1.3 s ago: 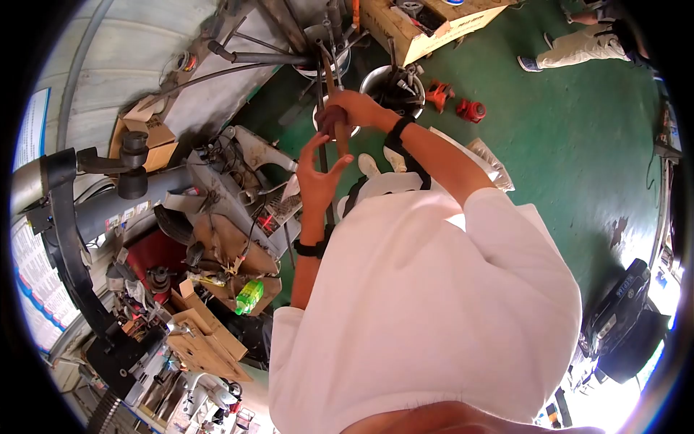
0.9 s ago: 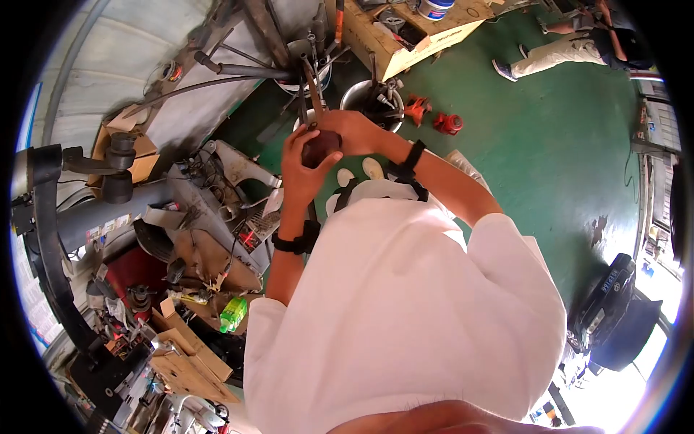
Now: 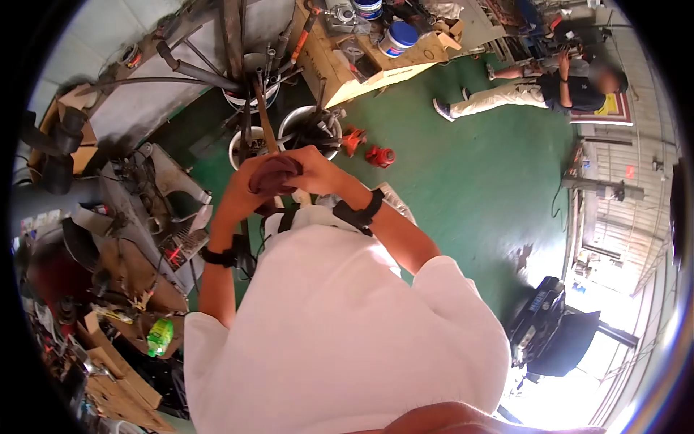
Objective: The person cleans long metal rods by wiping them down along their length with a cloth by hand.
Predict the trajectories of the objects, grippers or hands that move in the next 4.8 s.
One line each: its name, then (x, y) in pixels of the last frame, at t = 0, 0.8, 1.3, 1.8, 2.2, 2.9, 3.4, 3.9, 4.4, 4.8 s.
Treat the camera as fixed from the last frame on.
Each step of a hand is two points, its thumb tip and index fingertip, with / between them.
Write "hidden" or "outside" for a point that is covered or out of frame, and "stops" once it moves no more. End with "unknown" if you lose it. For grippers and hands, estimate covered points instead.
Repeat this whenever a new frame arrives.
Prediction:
dark red cloth: (274, 176) (275, 178) (265, 176) (266, 154) (262, 138) (285, 135) (280, 123) (280, 122) (281, 136) (276, 120)
long rusty metal bar: (268, 130) (264, 130) (282, 132) (282, 116) (275, 101) (282, 93) (280, 92) (278, 98) (276, 104) (272, 103)
left hand: (280, 189)/(273, 152) (273, 177)/(264, 149) (284, 178)/(289, 154) (267, 137)/(278, 138) (276, 140)/(281, 139) (277, 124)/(280, 121) (266, 120)/(266, 116) (279, 116)/(282, 118) (271, 136)/(260, 121) (270, 116)/(260, 109)
right hand: (283, 182)/(273, 163) (296, 192)/(280, 158) (292, 207)/(287, 185) (286, 189)/(291, 174) (267, 182)/(272, 170) (279, 182)/(289, 168) (276, 179)/(284, 173) (278, 182)/(283, 175) (274, 192)/(280, 186) (277, 192)/(283, 187)

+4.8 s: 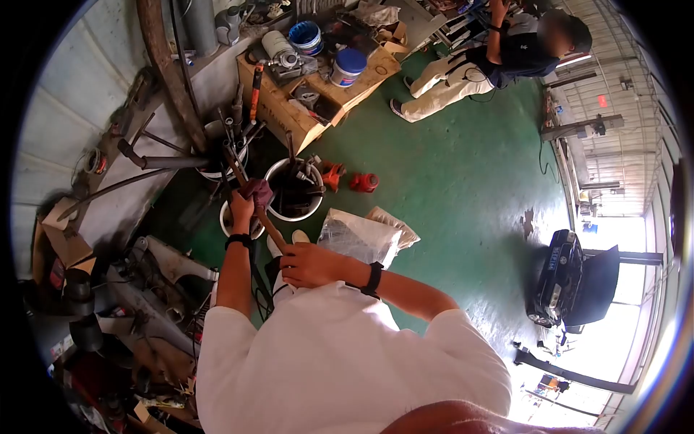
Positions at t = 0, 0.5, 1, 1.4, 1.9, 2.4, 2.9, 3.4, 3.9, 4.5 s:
dark red cloth: (257, 193) (256, 196) (259, 205) (254, 194) (255, 194) (289, 217) (307, 239) (290, 267) (263, 229) (259, 218)
long rusty metal bar: (252, 200) (255, 197) (250, 196) (253, 206) (258, 208) (285, 199) (302, 204) (286, 206) (271, 201) (246, 187)
left hand: (250, 192)/(238, 187) (244, 202)/(259, 199) (254, 215)/(267, 213) (256, 194)/(257, 194) (260, 194)/(260, 193) (287, 246)/(291, 245) (290, 274)/(292, 268) (305, 276)/(272, 271) (316, 248)/(314, 244) (315, 241)/(312, 239)
right hand: (287, 282)/(290, 275) (292, 278)/(292, 265) (293, 279)/(290, 263) (291, 283)/(289, 272) (292, 279)/(289, 266) (298, 283)/(294, 269) (333, 282)/(317, 261) (294, 249)/(276, 240) (270, 229)/(258, 220) (263, 204)/(251, 191)

